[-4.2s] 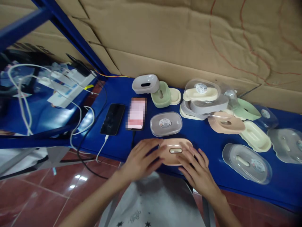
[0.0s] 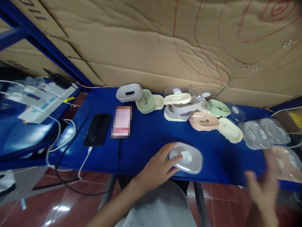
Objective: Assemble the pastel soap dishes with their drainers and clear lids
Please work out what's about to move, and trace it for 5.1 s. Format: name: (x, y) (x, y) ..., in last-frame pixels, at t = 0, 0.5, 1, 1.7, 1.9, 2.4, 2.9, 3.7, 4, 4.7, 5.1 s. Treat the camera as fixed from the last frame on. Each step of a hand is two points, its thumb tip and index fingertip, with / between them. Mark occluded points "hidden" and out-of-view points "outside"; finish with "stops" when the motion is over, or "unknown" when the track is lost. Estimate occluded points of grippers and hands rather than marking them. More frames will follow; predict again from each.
grey soap dish with clear lid: (186, 158) (240, 162) (253, 160) stops
green soap dish: (145, 102) (145, 102) (155, 123) (161, 147) (173, 143) (182, 138) (164, 143) (163, 145) (162, 145) (162, 146) (164, 149)
cream drainer tray: (158, 102) (158, 102) (158, 102) (158, 102) (152, 116) (154, 131) (164, 143) (163, 144) (162, 144) hidden hidden
clear lid with sticker: (199, 99) (199, 99) (199, 99) (199, 99) (199, 99) (199, 99) (199, 99) (199, 100) (210, 98) (164, 145) (166, 147)
left hand: (178, 167)/(183, 157) (157, 126)/(157, 111) (160, 139)/(169, 131) (149, 142)/(154, 134) (162, 133)/(158, 123) (150, 147)/(152, 142) (155, 157)/(161, 147) (155, 157)/(161, 150) (155, 158)/(160, 152) (155, 160)/(153, 141) (157, 162)/(156, 144)
right hand: (241, 168)/(267, 154) (233, 170)/(251, 160) (192, 143)/(189, 131) (175, 159)/(166, 151) (183, 156)/(178, 146) (188, 151)/(187, 143) (172, 157)/(166, 148) (196, 108)/(202, 93) (211, 108)/(219, 95) (169, 160)/(159, 156) (168, 162)/(161, 152)

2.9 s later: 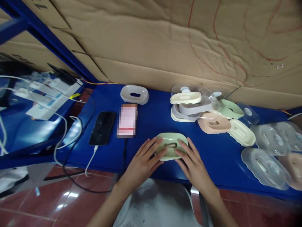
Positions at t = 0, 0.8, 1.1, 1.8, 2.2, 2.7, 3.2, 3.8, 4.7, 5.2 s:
green soap dish: (171, 146) (171, 148) (169, 147) (170, 149) (172, 151) (170, 151) (169, 141) (148, 107) stops
clear lid with sticker: (209, 98) (210, 100) (227, 99) (171, 147) (173, 150) (171, 150) (170, 139) (147, 105) stops
grey soap dish: (134, 95) (134, 95) (134, 95) (134, 95) (134, 95) (134, 95) (134, 95) (133, 132) (161, 145) (171, 147)
cream drainer tray: (185, 98) (185, 98) (185, 98) (185, 98) (185, 98) (185, 98) (185, 98) (181, 99) (183, 144) (173, 144)
left hand: (161, 159)/(168, 150) (161, 159)/(168, 153) (161, 160)/(167, 154) (161, 162)/(160, 144) (163, 164)/(162, 146) (166, 164)/(163, 145) (141, 109)/(143, 97) (138, 149)/(143, 142) (162, 160)/(168, 152) (169, 160)/(174, 150)
right hand: (178, 160)/(173, 150) (207, 109)/(214, 93) (227, 111)/(237, 97) (175, 163)/(166, 159) (174, 165)/(168, 155) (173, 165)/(170, 148) (167, 158)/(171, 142) (177, 113)/(169, 101) (182, 164)/(177, 159) (182, 159)/(177, 150)

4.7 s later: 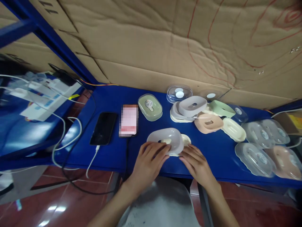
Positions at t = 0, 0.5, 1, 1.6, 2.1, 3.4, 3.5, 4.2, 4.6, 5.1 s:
grey soap dish: (165, 141) (172, 144) (171, 147) (171, 147) (169, 148) (161, 133) (157, 130) (156, 119) stops
cream drainer tray: (182, 143) (173, 143) (170, 146) (171, 146) hidden hidden hidden hidden hidden hidden
clear lid with sticker: (204, 115) (204, 115) (204, 116) (181, 142) (169, 146) (161, 131) (157, 128) (156, 117) stops
clear lid with sticker: (179, 95) (179, 95) (179, 95) (179, 95) (179, 95) (179, 95) (168, 97) (165, 114) (171, 158) (163, 152)
clear lid with sticker: hidden hidden hidden (173, 94) (173, 94) (173, 94) (171, 93) (168, 113) (177, 153) (189, 135)
left hand: (166, 155)/(170, 147) (170, 156)/(175, 147) (165, 159)/(170, 150) (165, 158)/(163, 139) (165, 160)/(163, 139) (162, 149)/(166, 137) (161, 146)/(163, 133) (163, 147)/(153, 124) (170, 170)/(163, 146) (158, 164)/(159, 151)
right hand: (183, 159)/(179, 154) (182, 155)/(177, 146) (198, 122)/(206, 105) (186, 154)/(190, 136) (172, 159)/(172, 144) (179, 117)/(175, 107) (175, 98)/(175, 91) (181, 117)/(172, 113) (177, 174)/(177, 162) (190, 142)/(186, 136)

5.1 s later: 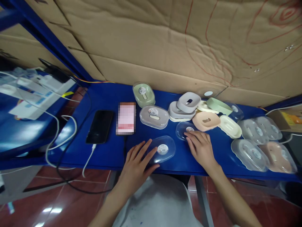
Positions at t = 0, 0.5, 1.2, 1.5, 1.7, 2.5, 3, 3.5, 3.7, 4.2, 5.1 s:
clear lid with sticker: (161, 149) (163, 150) (153, 143) (164, 142) (162, 143) (159, 147) (163, 137) stops
cream drainer tray: (178, 119) (174, 111) (167, 145) (161, 147) (160, 148) (158, 149) (156, 150) (156, 163) (163, 165) (166, 163) (168, 159)
grey soap dish: (180, 112) (180, 112) (180, 112) (180, 112) (180, 112) (180, 112) (180, 112) (172, 106) (172, 114) (183, 159) (166, 158)
left hand: (156, 161)/(157, 148) (158, 162)/(159, 149) (146, 161)/(146, 143) (159, 157)/(162, 142) (153, 158)/(158, 142) (155, 162)/(154, 146) (152, 161)/(151, 147) (145, 175)/(148, 174) (154, 177)/(155, 175) (165, 174)/(169, 165) (159, 171)/(164, 158)
right hand: (187, 139)/(184, 133) (174, 117)/(173, 109) (169, 166)/(162, 161) (175, 160)/(173, 146) (171, 159)/(164, 148) (175, 159)/(163, 153) (174, 150)/(172, 138) (173, 111)/(173, 109) (179, 124)/(177, 119) (188, 176)/(183, 170) (178, 171)/(169, 163)

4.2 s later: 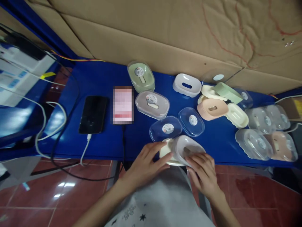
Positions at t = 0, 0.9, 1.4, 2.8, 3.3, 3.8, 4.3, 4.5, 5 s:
grey soap dish: (152, 105) (152, 105) (152, 105) (152, 105) (152, 105) (152, 105) (152, 105) (146, 111) (152, 105)
clear lid with sticker: (152, 102) (152, 102) (152, 102) (152, 102) (152, 102) (152, 102) (152, 102) (144, 108) (151, 102)
clear lid with sticker: (166, 129) (166, 129) (165, 128) (167, 138) (173, 134) (166, 76) (159, 76) (159, 81) (159, 79)
cream drainer tray: (169, 153) (171, 150) (160, 146) hidden hidden hidden hidden hidden hidden
grey soap dish: (188, 151) (171, 151) (161, 148) (166, 140) (172, 136) (166, 79) (159, 79) (159, 83) (160, 81)
left hand: (167, 165)/(172, 156) (162, 161)/(167, 149) (153, 159)/(148, 142) (158, 151)/(156, 131) (161, 147)/(161, 124) (134, 116)/(121, 95) (136, 123)/(129, 106) (146, 121)/(147, 107) (149, 116)/(153, 105)
right hand: (192, 167)/(187, 161) (182, 161)/(173, 155) (176, 140)/(171, 125) (176, 149)/(168, 145) (178, 147)/(174, 132) (163, 86)/(167, 70) (154, 84)/(161, 71) (159, 87)/(164, 76) (189, 92)/(185, 88)

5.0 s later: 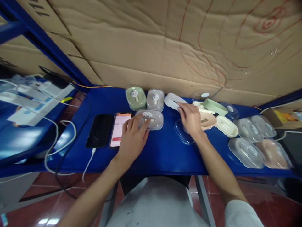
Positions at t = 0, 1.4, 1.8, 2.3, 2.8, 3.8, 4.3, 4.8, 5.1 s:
clear lid with sticker: (184, 132) (184, 132) (184, 132) (184, 132) (184, 132) (184, 132) (178, 123) (173, 146) (183, 117)
grey soap dish: (176, 102) (172, 146) (164, 139) (166, 142) (161, 140) (180, 152) (169, 150) (173, 148) (183, 119)
peach soap dish: (207, 120) (205, 118) (197, 142) (212, 129) (212, 127) stops
cream drainer tray: hidden (210, 123) (190, 151) (194, 153) (187, 152) (180, 151) (169, 149) hidden hidden
left hand: (147, 129)/(151, 120) (162, 159)/(171, 155) (160, 152)/(165, 148) (175, 163)/(181, 156) (155, 155)/(159, 147) (172, 163)/(177, 159) (161, 161)/(163, 149) (167, 159)/(166, 139) (166, 157)/(169, 144)
right hand: (180, 108)/(176, 104) (206, 128)/(203, 126) (196, 162)/(190, 157) (211, 144)/(210, 136) (188, 166)/(183, 156) (188, 167)/(186, 159) (182, 134)/(180, 121) (181, 160)/(173, 150) (182, 132)/(185, 117)

